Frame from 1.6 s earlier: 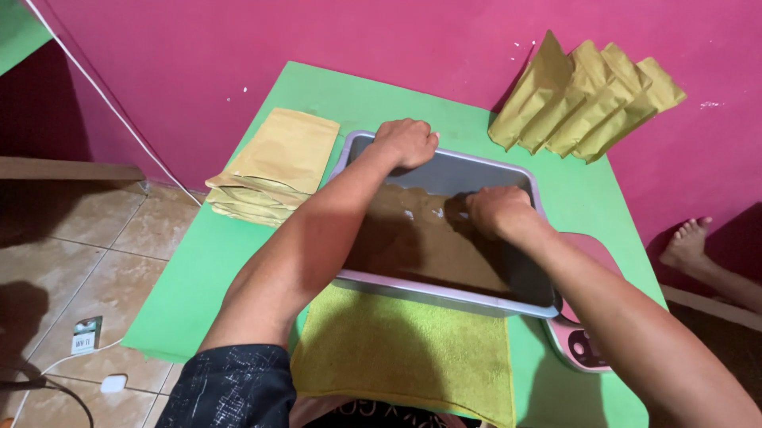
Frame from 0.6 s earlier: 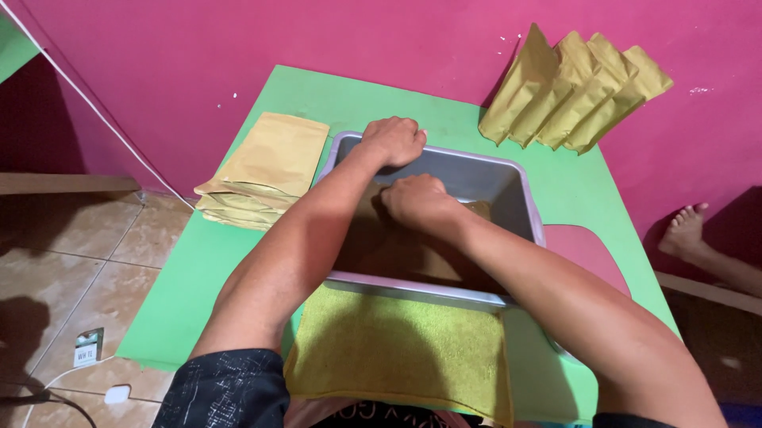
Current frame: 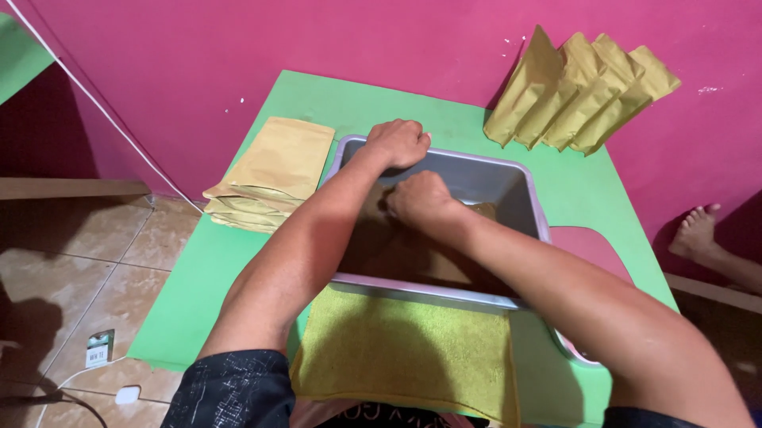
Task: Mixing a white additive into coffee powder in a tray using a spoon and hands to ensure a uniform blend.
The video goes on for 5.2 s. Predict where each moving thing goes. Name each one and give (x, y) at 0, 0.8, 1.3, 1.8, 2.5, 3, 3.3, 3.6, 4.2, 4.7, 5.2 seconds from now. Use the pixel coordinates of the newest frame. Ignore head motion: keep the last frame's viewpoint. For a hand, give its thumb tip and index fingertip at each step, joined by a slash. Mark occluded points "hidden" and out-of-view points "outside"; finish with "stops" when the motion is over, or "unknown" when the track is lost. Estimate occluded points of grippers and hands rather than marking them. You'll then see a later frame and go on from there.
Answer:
white plastic spoon: hidden (361, 214) (411, 214) (366, 212) (384, 203) (391, 214) (406, 198) (413, 194) (414, 217) (392, 201) (389, 201)
right hand: (399, 204)/(405, 208) (363, 192)/(369, 203) (429, 203)/(431, 214) (386, 207)/(386, 218) (400, 200)/(399, 209) (405, 211)/(408, 219) (430, 190)/(433, 200) (439, 198)/(435, 192) (435, 219)/(437, 222) (404, 201)/(405, 206) (403, 201)/(407, 209)

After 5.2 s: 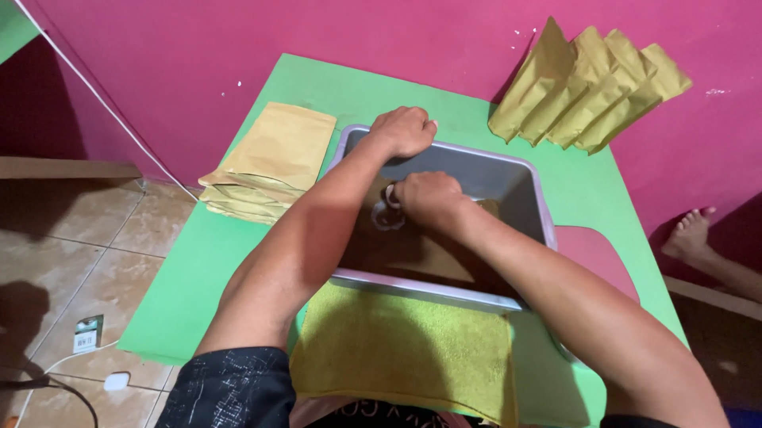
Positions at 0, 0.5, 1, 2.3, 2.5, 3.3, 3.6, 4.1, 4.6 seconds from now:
white plastic spoon: (392, 196) (399, 213) (397, 211) (389, 207) (413, 192) (414, 221) (409, 213) (460, 210) (435, 218)
right hand: (405, 196)/(410, 205) (417, 210)/(421, 221) (414, 219)/(417, 226) (411, 196)/(410, 205) (433, 191)/(433, 199) (431, 223)/(433, 224) (424, 226)/(434, 223) (476, 219)/(473, 213) (439, 235)/(440, 231)

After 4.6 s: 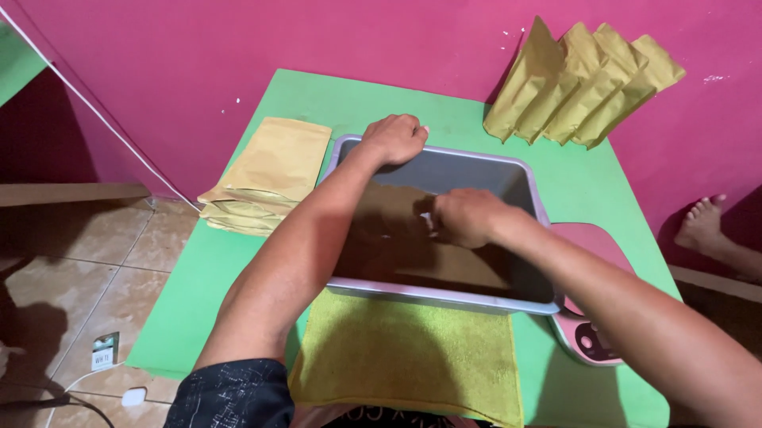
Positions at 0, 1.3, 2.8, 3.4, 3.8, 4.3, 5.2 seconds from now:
white plastic spoon: (430, 221) (441, 244) (461, 222) (490, 244) (479, 220) (465, 234) (459, 234)
right hand: (434, 238)/(436, 234) (442, 241)/(444, 251) (470, 216)/(475, 213) (501, 245)/(499, 233) (487, 222)/(493, 220) (476, 241)/(483, 242) (473, 236)/(494, 237)

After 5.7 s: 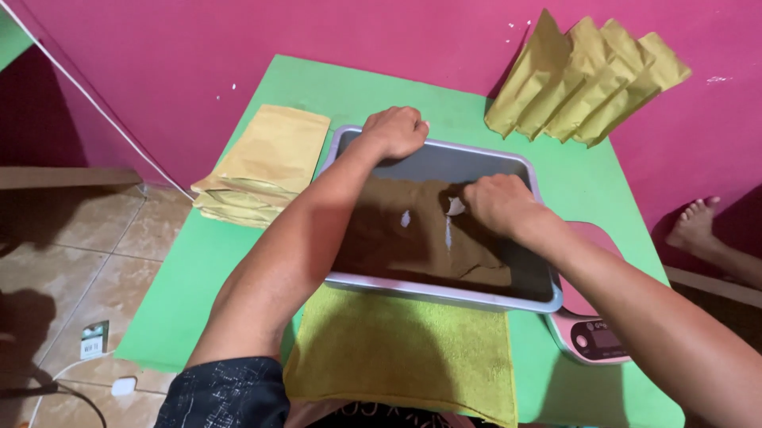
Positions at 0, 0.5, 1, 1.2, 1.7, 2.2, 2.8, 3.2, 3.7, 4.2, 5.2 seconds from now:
white plastic spoon: (456, 207) (450, 225) (423, 265) (451, 229) (416, 227) (416, 203) (414, 197) (416, 180) (401, 173) stops
left hand: (427, 125)/(416, 133) (427, 125)/(418, 134) (428, 125)/(419, 134) (427, 125)/(418, 136) (427, 123)/(418, 131) (449, 135)/(434, 140) (445, 134)/(433, 145) (447, 123)/(436, 139) (447, 115)/(437, 135) stops
right hand: (475, 202)/(482, 211) (470, 221)/(477, 231) (456, 265)/(465, 271) (464, 227)/(478, 222) (436, 223)/(431, 215) (429, 206)/(432, 196) (440, 167)/(439, 178) (435, 166)/(432, 176) (427, 171)/(421, 171) (424, 175)/(413, 176) (430, 177)/(424, 173)

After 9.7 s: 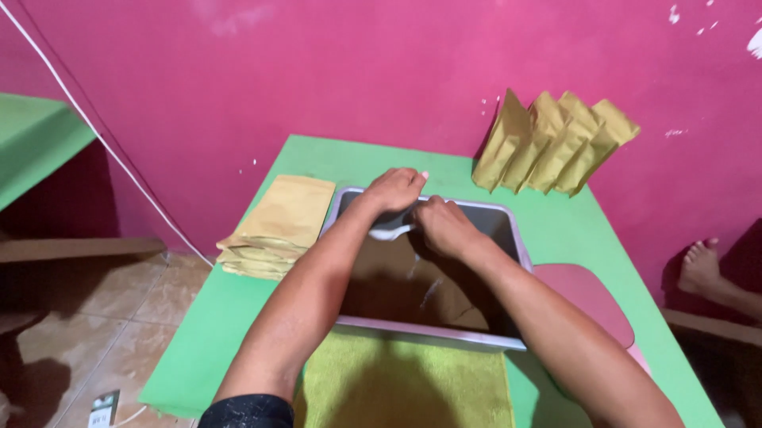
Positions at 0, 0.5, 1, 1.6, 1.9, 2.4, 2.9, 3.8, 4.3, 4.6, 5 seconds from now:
right hand: (423, 227)/(416, 230) (424, 233)/(420, 237) (427, 233)/(422, 235) (424, 234)/(419, 235) (419, 234)/(417, 239) (425, 239)/(417, 238) stops

